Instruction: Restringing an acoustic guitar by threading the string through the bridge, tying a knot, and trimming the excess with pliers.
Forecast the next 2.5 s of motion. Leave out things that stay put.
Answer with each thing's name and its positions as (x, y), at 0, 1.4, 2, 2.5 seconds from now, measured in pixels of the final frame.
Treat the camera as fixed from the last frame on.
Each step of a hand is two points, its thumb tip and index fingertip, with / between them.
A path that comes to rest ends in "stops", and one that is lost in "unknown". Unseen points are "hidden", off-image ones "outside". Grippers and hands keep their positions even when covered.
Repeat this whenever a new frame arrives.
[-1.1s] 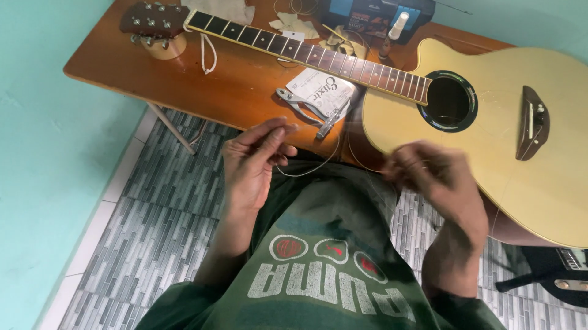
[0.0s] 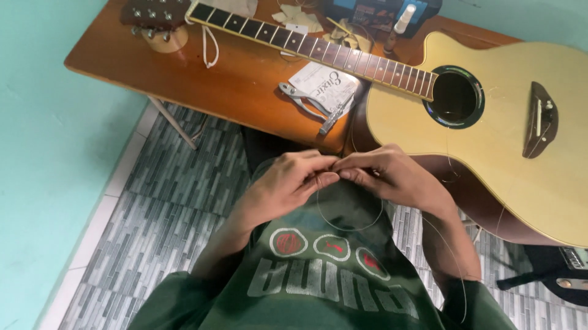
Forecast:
thin metal guitar string: (347, 188) (345, 157) (339, 161) (344, 157)
left hand: (333, 173)/(339, 167) (315, 153)/(332, 174) (311, 148)/(327, 160) (294, 132)/(312, 134)
right hand: (340, 171)/(331, 174) (370, 148)/(365, 161) (365, 148)/(357, 151) (373, 147)/(384, 119)

